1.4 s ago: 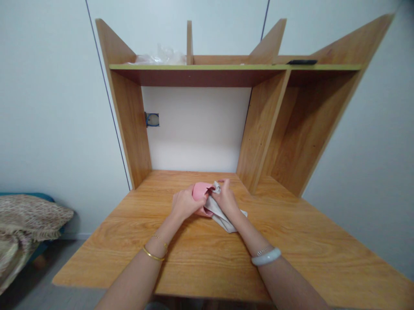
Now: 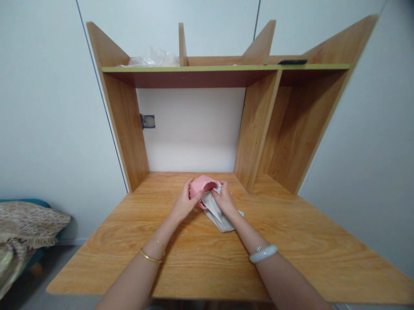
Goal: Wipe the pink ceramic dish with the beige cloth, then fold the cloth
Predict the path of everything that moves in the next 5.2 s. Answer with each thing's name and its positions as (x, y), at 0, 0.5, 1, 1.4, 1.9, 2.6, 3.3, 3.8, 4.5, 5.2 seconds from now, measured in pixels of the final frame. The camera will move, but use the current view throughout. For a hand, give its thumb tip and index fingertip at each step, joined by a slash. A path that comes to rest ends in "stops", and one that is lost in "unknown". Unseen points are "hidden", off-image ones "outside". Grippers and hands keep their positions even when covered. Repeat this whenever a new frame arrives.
pink ceramic dish: (202, 189) (205, 186) (204, 187) (202, 194) (202, 198) (205, 184) (205, 187) (203, 187) (200, 193) (199, 188)
left hand: (202, 192)/(194, 179) (211, 203)/(198, 180) (209, 202)/(197, 181) (202, 203)/(195, 184) (203, 204)/(198, 186) (208, 197)/(195, 178) (209, 200)/(196, 180) (206, 199)/(195, 181) (201, 196)/(193, 185) (200, 190)/(192, 178)
right hand: (212, 190)/(216, 184) (211, 188)/(218, 185) (207, 192)/(215, 184) (208, 195)/(213, 181) (209, 194)/(208, 181) (211, 189)/(213, 184) (204, 194)/(209, 186) (204, 195)/(214, 180) (207, 196)/(211, 177) (211, 188)/(216, 172)

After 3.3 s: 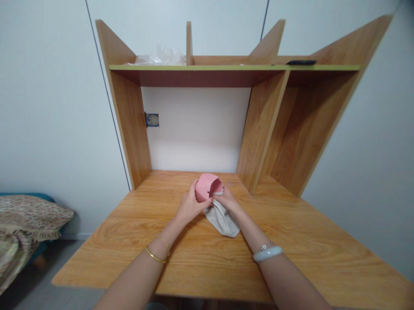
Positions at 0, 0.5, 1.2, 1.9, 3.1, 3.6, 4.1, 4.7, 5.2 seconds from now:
pink ceramic dish: (208, 187) (205, 187) (203, 193) (202, 188) (207, 189) (205, 192) (201, 191) (198, 185) (207, 190)
left hand: (211, 201)/(199, 179) (209, 199)/(198, 181) (204, 196)/(196, 184) (203, 190)/(195, 177) (211, 200)/(201, 189) (207, 201)/(200, 189) (200, 193)/(197, 189) (188, 180)/(196, 189) (202, 187)/(203, 191)
right hand: (207, 194)/(212, 186) (206, 195)/(217, 181) (209, 196)/(214, 178) (214, 188)/(219, 172) (211, 195)/(220, 181) (214, 193)/(217, 176) (214, 186)/(217, 171) (227, 181)/(228, 179) (215, 191)/(213, 192)

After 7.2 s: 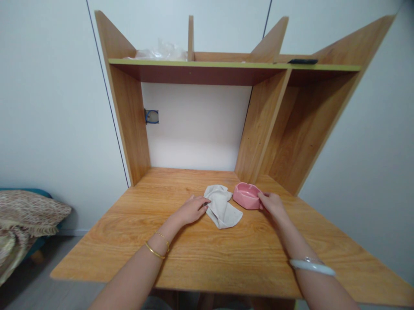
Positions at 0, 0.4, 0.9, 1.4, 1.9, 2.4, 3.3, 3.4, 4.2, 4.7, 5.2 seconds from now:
beige cloth: (222, 207) (222, 207) (220, 207) (219, 208) (213, 207) (202, 216) (201, 221) (201, 221) (199, 209) stops
left hand: (208, 208)/(212, 204) (201, 208)/(210, 202) (202, 204)/(207, 198) (200, 200)/(204, 194) (196, 184)/(198, 192) unknown
right hand: (257, 195)/(256, 203) (266, 186)/(265, 186) (225, 192)/(224, 193) (223, 194)/(223, 191) (210, 192)/(209, 191) (186, 217)/(182, 211) (207, 194)/(208, 197) (208, 191)/(209, 192) (216, 174)/(213, 173) (212, 180)/(210, 173) unknown

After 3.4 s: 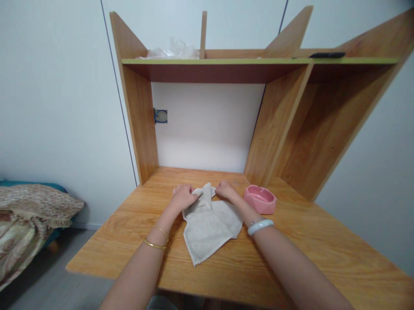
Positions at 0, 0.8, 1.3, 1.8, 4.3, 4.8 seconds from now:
beige cloth: (210, 224) (208, 211) (208, 213) (210, 213) (203, 202) (201, 202)
left hand: (195, 194)/(192, 196) (173, 188)/(170, 184) (173, 191)/(171, 187) (192, 195)/(190, 197) (171, 193)/(169, 189) (214, 225)/(211, 223)
right hand: (217, 192)/(217, 194) (224, 176)/(222, 174) (220, 181)/(218, 174) unknown

